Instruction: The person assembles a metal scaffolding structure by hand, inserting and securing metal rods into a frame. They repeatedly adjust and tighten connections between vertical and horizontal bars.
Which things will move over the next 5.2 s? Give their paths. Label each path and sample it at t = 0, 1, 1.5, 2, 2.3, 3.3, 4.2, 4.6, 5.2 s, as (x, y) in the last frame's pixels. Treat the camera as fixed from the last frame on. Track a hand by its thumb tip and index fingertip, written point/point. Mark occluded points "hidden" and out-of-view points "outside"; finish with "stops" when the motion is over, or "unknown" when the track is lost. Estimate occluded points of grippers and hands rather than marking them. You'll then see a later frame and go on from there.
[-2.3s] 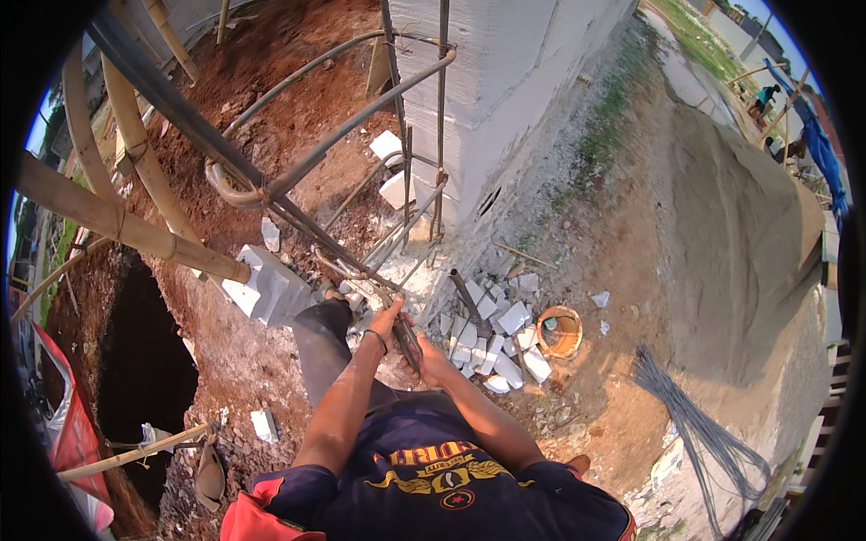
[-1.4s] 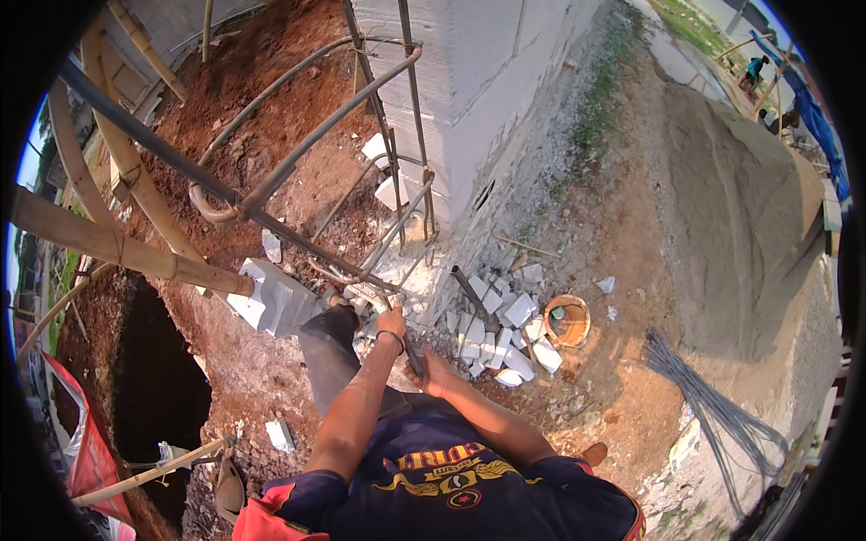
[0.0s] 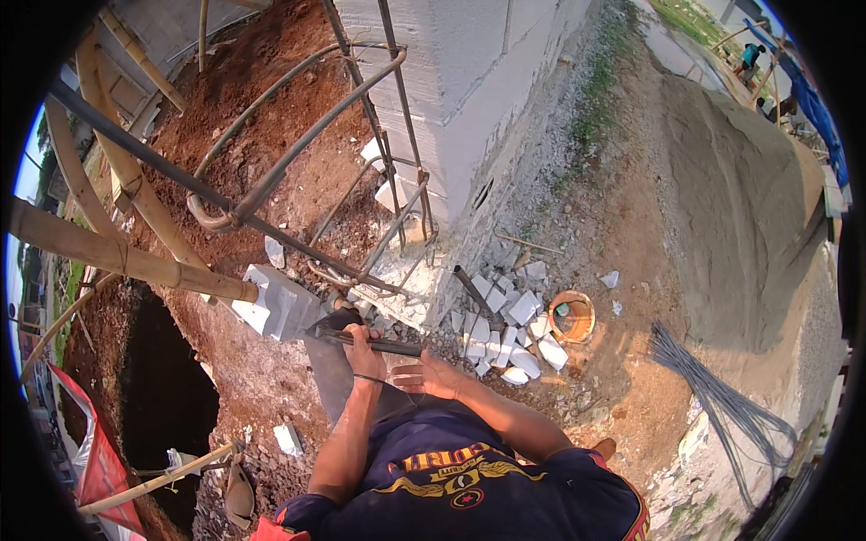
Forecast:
long-handled metal pincers: (374, 344) (333, 334) (344, 343) (375, 355) (364, 347) (416, 289) (419, 292) (419, 295) (425, 298)
left hand: (350, 324)/(358, 328) (307, 313)/(312, 314) (320, 316)/(328, 324) (360, 326)/(367, 335) (352, 317)/(360, 328) (405, 330)/(412, 337) (423, 280)/(417, 271) (419, 284)/(415, 267) (420, 275)/(418, 277)
right hand: (416, 362)/(403, 359) (417, 360)/(407, 355) (436, 342)/(434, 337) (467, 389)/(466, 385) (459, 348)/(462, 336) (432, 311)/(429, 298) (474, 291)/(472, 289) (463, 279)/(459, 278) (452, 296)/(442, 279)

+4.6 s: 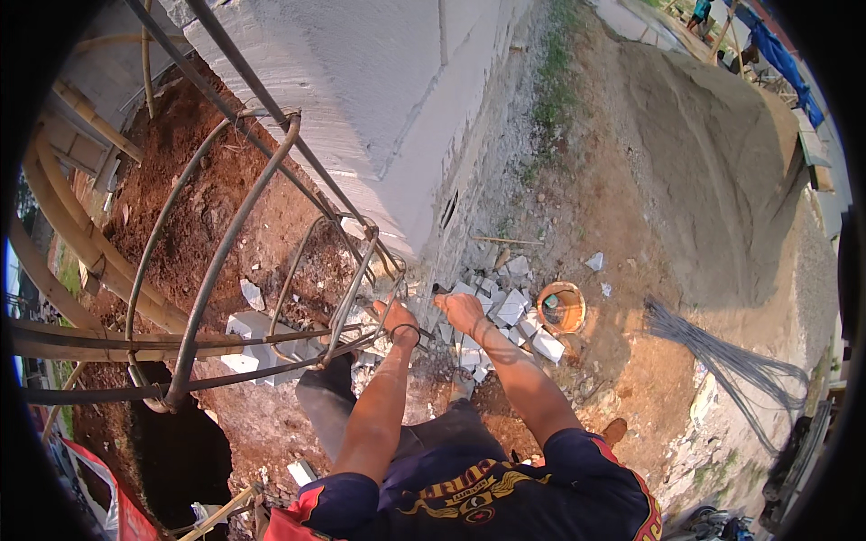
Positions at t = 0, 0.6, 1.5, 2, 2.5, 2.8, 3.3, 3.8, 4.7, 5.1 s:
long-handled metal pincers: (401, 323) (407, 326) (422, 336) (448, 328) (433, 334) (430, 327) (430, 333) (434, 323) stops
left hand: (399, 312)/(392, 295) (398, 304)/(396, 305) (409, 295)/(407, 303) (405, 301)/(404, 306) (404, 313)/(405, 315) (405, 312)/(405, 314) (424, 311)/(431, 323) (434, 310)/(440, 318) (423, 302)/(433, 312) (428, 299)/(436, 309)
right hand: (442, 303)/(437, 302) (434, 322)/(421, 306) (443, 360)/(452, 338) (457, 359)/(464, 354) (454, 363)/(454, 356) (446, 357)/(446, 347) (440, 340)/(440, 344) (444, 354)/(461, 334) (449, 347)/(449, 355) (446, 351)/(469, 345)

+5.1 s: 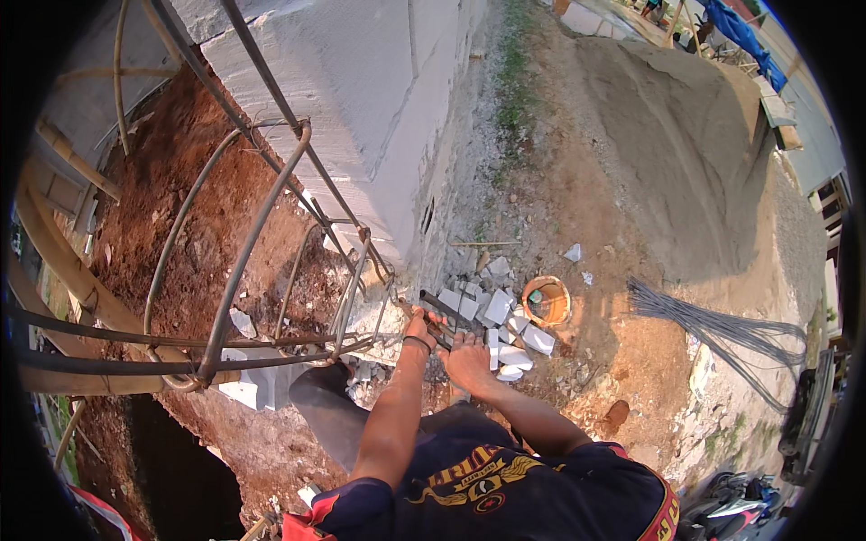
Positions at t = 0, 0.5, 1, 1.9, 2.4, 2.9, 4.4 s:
long-handled metal pincers: (429, 322) (430, 326) (429, 323) (430, 336) (433, 337) (453, 301) (438, 375)
left hand: (418, 304)/(426, 312) (423, 309)/(431, 315) (423, 325)/(413, 321) (415, 310)/(424, 321) (424, 324)/(413, 328) (406, 373)/(410, 379) (409, 341)/(423, 346)
right hand: (441, 350)/(463, 342) (445, 348)/(461, 339) (450, 343)/(463, 337) (447, 342)/(432, 360) (443, 342)/(433, 353) (440, 304)/(436, 311) (459, 425)/(455, 415)

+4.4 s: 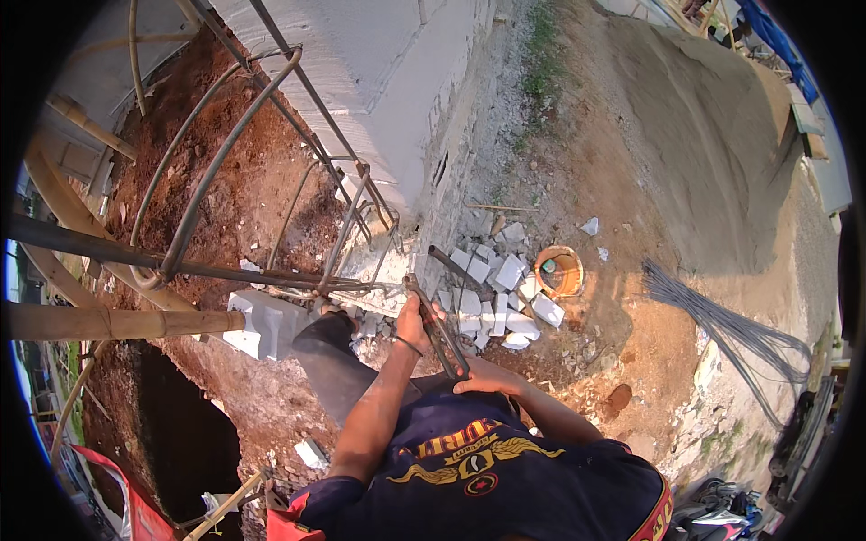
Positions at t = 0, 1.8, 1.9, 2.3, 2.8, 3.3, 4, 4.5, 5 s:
long-handled metal pincers: (436, 329) (378, 314) (379, 312) (372, 305) (385, 300) stops
left hand: (411, 292)/(424, 299) (401, 306)/(403, 306) (404, 304)/(407, 303) (405, 290)/(405, 283) (329, 247)/(330, 245) (362, 260)/(362, 262) (378, 259)/(368, 272) (325, 283)/(335, 290) (390, 299)/(394, 302)
right hand: (455, 385)/(452, 375) (435, 343)/(430, 350) (441, 341)/(435, 346) (429, 299)/(422, 306) (406, 273)/(407, 277) (400, 278)/(395, 266) (396, 301)/(385, 284) (399, 311)/(400, 308) (409, 317)/(410, 309)

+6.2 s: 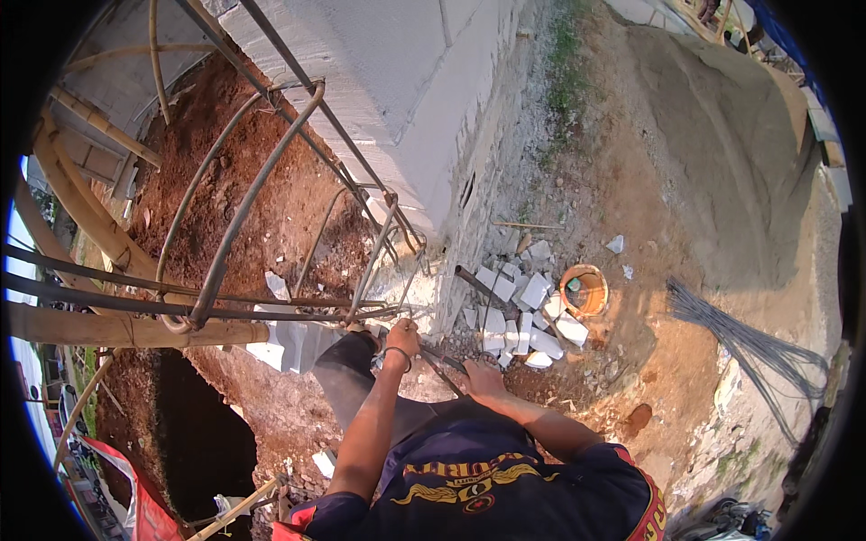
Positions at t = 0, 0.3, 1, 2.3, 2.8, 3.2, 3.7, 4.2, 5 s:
long-handled metal pincers: (440, 365) (453, 326) (423, 312) (412, 299) (415, 310) (414, 306) (420, 298) (420, 312) (423, 309)
left hand: (413, 326)/(417, 329) (415, 325)/(420, 329) (416, 326)/(420, 327) (422, 324)/(424, 327) (424, 320)/(429, 325) (428, 315)/(430, 324) (419, 358)/(423, 367) (435, 290)/(445, 298) (426, 291)/(441, 296)
right hand: (463, 374)/(468, 367) (471, 346)/(477, 342) (450, 339)/(443, 323) (439, 322)/(441, 299) (436, 302)/(433, 312) (438, 323)/(440, 310) (448, 311)/(459, 304) (452, 302)/(454, 316) (460, 308)/(452, 320)

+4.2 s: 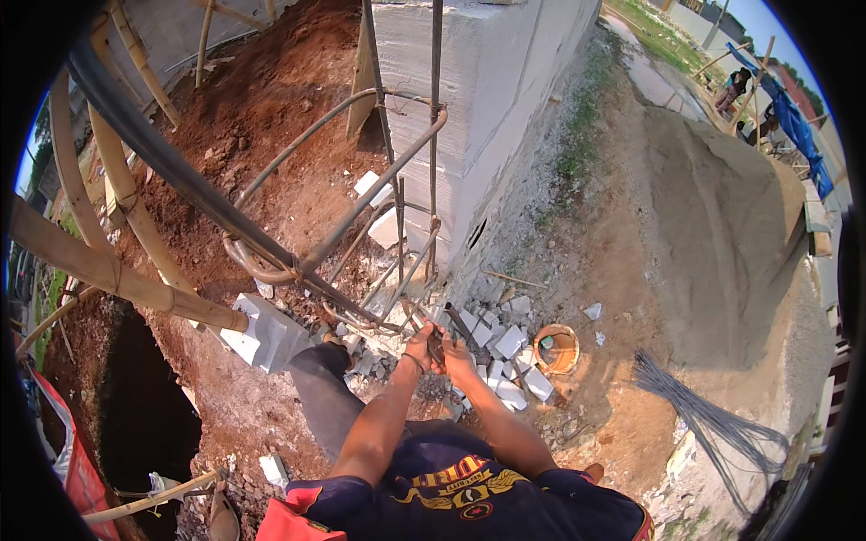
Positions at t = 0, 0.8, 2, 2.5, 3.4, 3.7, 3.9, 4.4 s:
right hand: (445, 333)/(442, 347) (450, 341)/(440, 350) (440, 351)/(454, 337) (444, 346)/(447, 347) (448, 341)/(445, 345) (445, 346)/(443, 351) (433, 350)/(443, 346) (439, 344)/(446, 343)

